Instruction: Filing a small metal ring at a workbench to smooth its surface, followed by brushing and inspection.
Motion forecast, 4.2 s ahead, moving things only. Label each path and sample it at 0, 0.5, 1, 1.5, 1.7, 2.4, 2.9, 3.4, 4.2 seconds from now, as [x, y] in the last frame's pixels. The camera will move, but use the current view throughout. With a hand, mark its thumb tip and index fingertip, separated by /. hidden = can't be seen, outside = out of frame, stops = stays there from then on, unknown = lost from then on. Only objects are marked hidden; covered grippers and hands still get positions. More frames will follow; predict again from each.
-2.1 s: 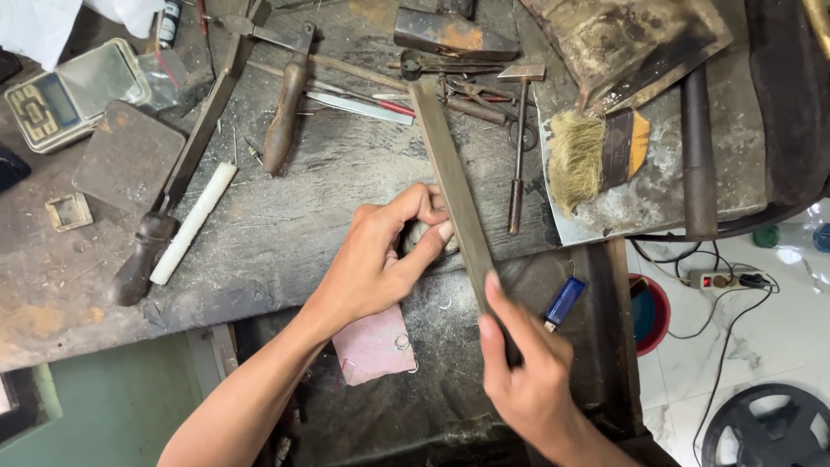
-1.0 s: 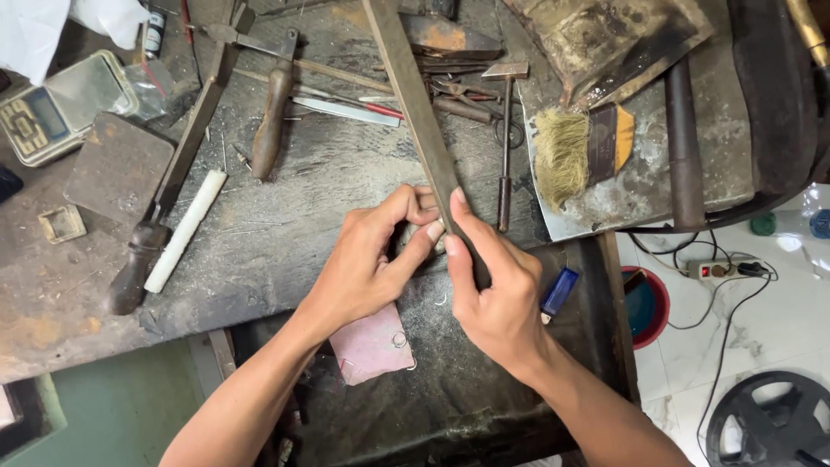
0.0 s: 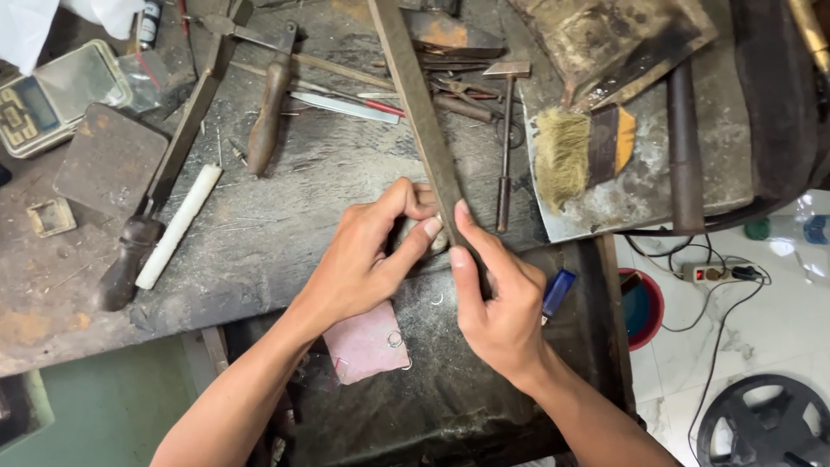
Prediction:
large flat metal file: [428, 136] [493, 342] [432, 131] [493, 329] [449, 192] [492, 336] [468, 189] [463, 239] [486, 327]
right hand: [461, 251]/[461, 212] [504, 398]/[509, 369] [467, 254]/[468, 215] [502, 388]/[504, 358] [472, 293]/[478, 254] [501, 394]/[503, 364] [489, 300]/[495, 259] [476, 329]/[485, 293] [495, 390]/[502, 356]

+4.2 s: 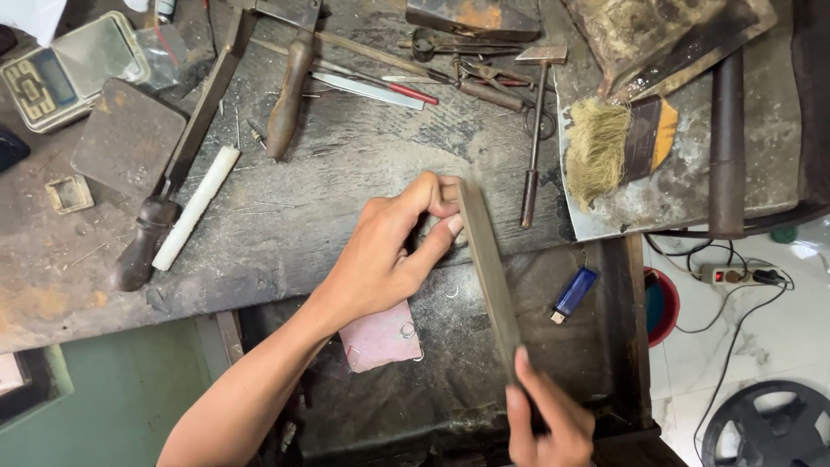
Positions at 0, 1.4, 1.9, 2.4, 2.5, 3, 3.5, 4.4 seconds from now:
large flat metal file: [504, 324] [500, 205] [463, 142] [518, 332] [507, 348] [468, 132] [497, 291] [495, 260]
right hand: [511, 389]/[520, 355] [512, 322]/[526, 283] [477, 255]/[487, 216] [531, 400]/[530, 369] [518, 414]/[522, 383] [493, 260]/[491, 220] [504, 368]/[516, 334] [504, 338]/[517, 302]

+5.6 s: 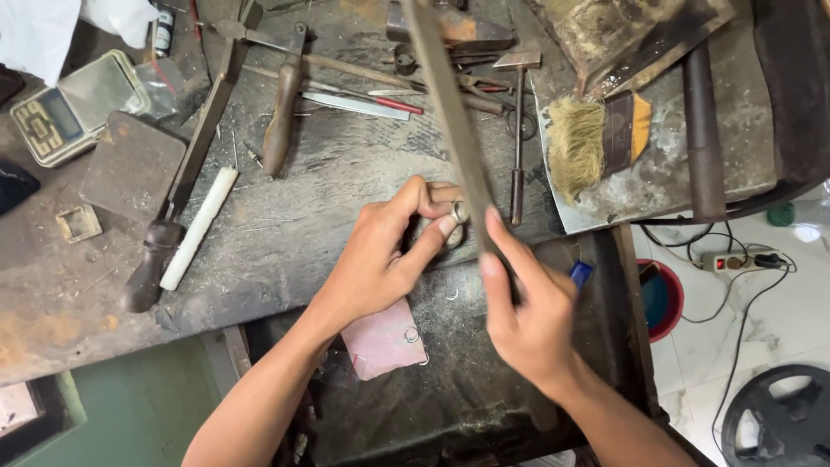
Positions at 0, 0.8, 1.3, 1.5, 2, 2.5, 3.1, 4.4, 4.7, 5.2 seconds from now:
large flat metal file: [458, 134] [441, 139] [482, 281] [424, 135] [504, 346] [457, 131] [432, 147] [408, 295] stops
small silver ring: [460, 211] [456, 216] [455, 214] [454, 213] [453, 210] [460, 215] hidden [408, 313] [407, 321] [385, 335]
wide brush with yellow handle: [599, 139] [599, 139] [599, 139] [599, 139] [599, 139] [599, 139] [599, 139] [601, 151] [609, 306] [462, 350]
left hand: [451, 218]/[433, 225] [441, 225]/[428, 234] [446, 222]/[424, 228] [448, 224]/[422, 232] [446, 218]/[423, 225] [451, 223]/[435, 233] [448, 224]/[423, 231] [402, 334]/[398, 321] [414, 340]/[402, 309] [377, 341]/[387, 332]
right hand: [489, 260]/[494, 218] [484, 255]/[480, 219] [502, 356]/[511, 322] [462, 237]/[467, 195] [525, 408]/[528, 375] [486, 252]/[482, 216] [471, 266]/[477, 225] [556, 159]/[659, 127] [600, 339]/[760, 363] [455, 357]/[478, 325]

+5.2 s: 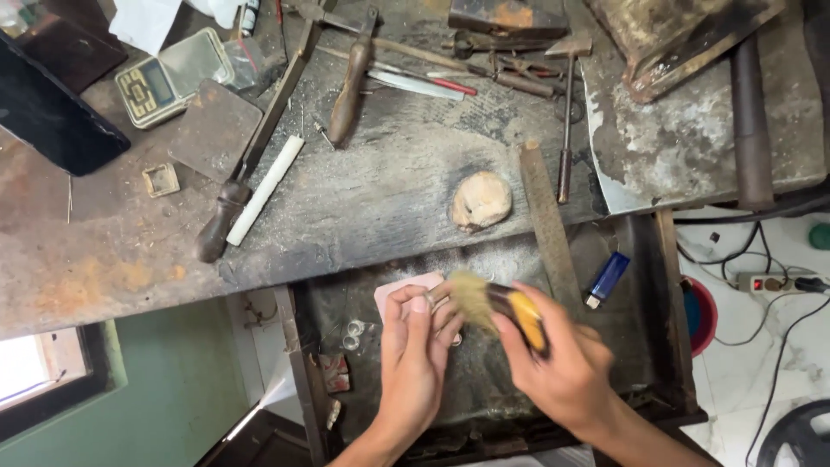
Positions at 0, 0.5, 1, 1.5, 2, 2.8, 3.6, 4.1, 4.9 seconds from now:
small silver ring: [427, 298] [429, 304] [433, 306] [423, 301] [420, 298] [428, 307] [424, 304] [442, 278] [485, 220]
wide brush with yellow handle: [503, 311] [447, 144] [479, 95] [433, 133] [384, 174] [406, 239] [433, 258] [496, 302] [640, 145]
left hand: [419, 303]/[428, 297] [431, 313]/[433, 293] [433, 316]/[435, 296] [426, 311]/[426, 290] [422, 309]/[423, 287] [428, 312]/[426, 308] [430, 311]/[421, 296] [448, 301]/[463, 283] [483, 236]/[484, 214]
right hand: [496, 319]/[520, 289] [490, 159]/[460, 138] [487, 155]/[467, 80] [452, 211]/[400, 158] [461, 210]/[383, 164] [482, 250]/[382, 249] [504, 268]/[436, 255] [499, 313]/[517, 309] [644, 160]/[683, 105]

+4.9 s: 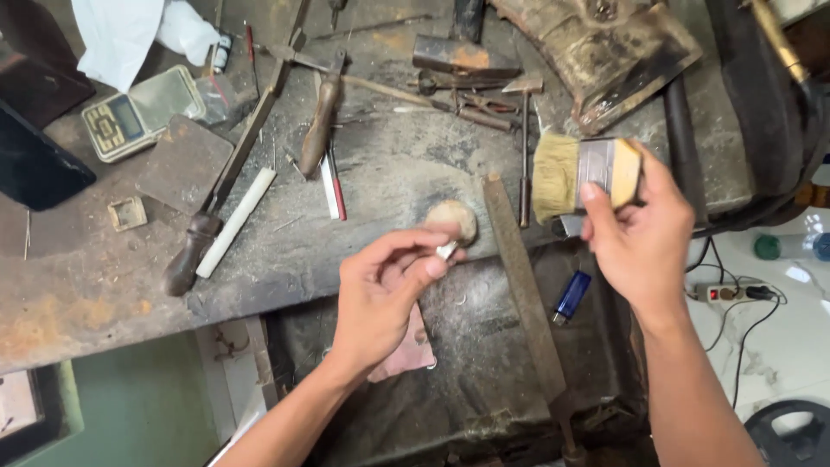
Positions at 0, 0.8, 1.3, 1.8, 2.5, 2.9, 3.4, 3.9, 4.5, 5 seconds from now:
small silver ring: [446, 249] [470, 232] stops
left hand: [445, 265]/[445, 244] [464, 232]/[471, 215] [460, 232]/[467, 208] [461, 231]/[467, 205] [460, 233]/[464, 208] [458, 229]/[463, 206] [461, 231]/[467, 212] [457, 235]/[461, 220] [462, 241]/[459, 222] [460, 236]/[459, 211]
right hand: [590, 189]/[620, 140] [467, 241]/[474, 237] [471, 244]/[482, 218] [475, 244]/[482, 219] [476, 241]/[479, 217] [476, 242]/[480, 220] [482, 239]/[484, 221] [483, 238]/[483, 222] [481, 240]/[486, 222] [483, 242]/[482, 236]

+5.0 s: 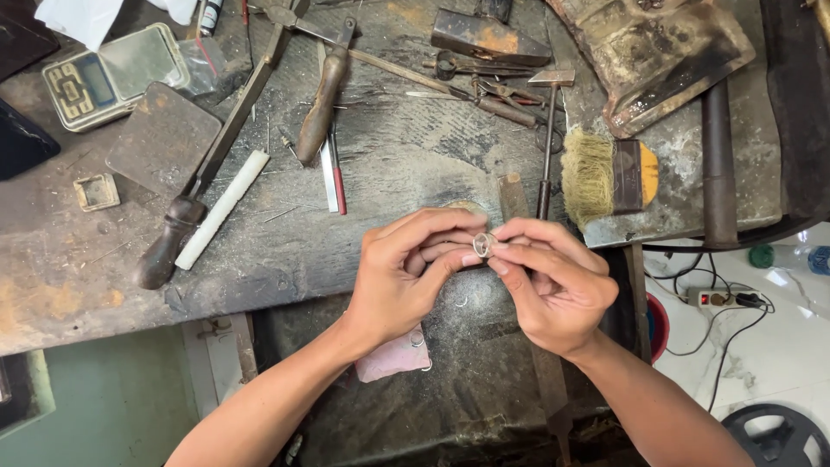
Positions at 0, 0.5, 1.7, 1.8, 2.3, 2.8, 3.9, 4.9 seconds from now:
large flat metal file: [549, 362] [549, 362] [549, 362] [549, 362] [549, 362] [549, 362] [542, 325] [522, 279]
small silver ring: [484, 245] [486, 245] [488, 245] [488, 245] [491, 253] [489, 250] [492, 210] [482, 212]
left hand: [475, 250]/[477, 222] [478, 251]/[487, 227] [473, 245]/[484, 230] [473, 245]/[484, 228] [481, 254]/[491, 239] [478, 249]/[488, 234] [484, 219]/[486, 192] [478, 217]/[452, 222]
right hand: [499, 255]/[498, 250] [493, 250]/[501, 229] [502, 253]/[507, 237] [502, 253]/[506, 242] [491, 256]/[500, 259] [488, 255]/[501, 239] [535, 376]/[551, 339] [540, 348]/[542, 312]

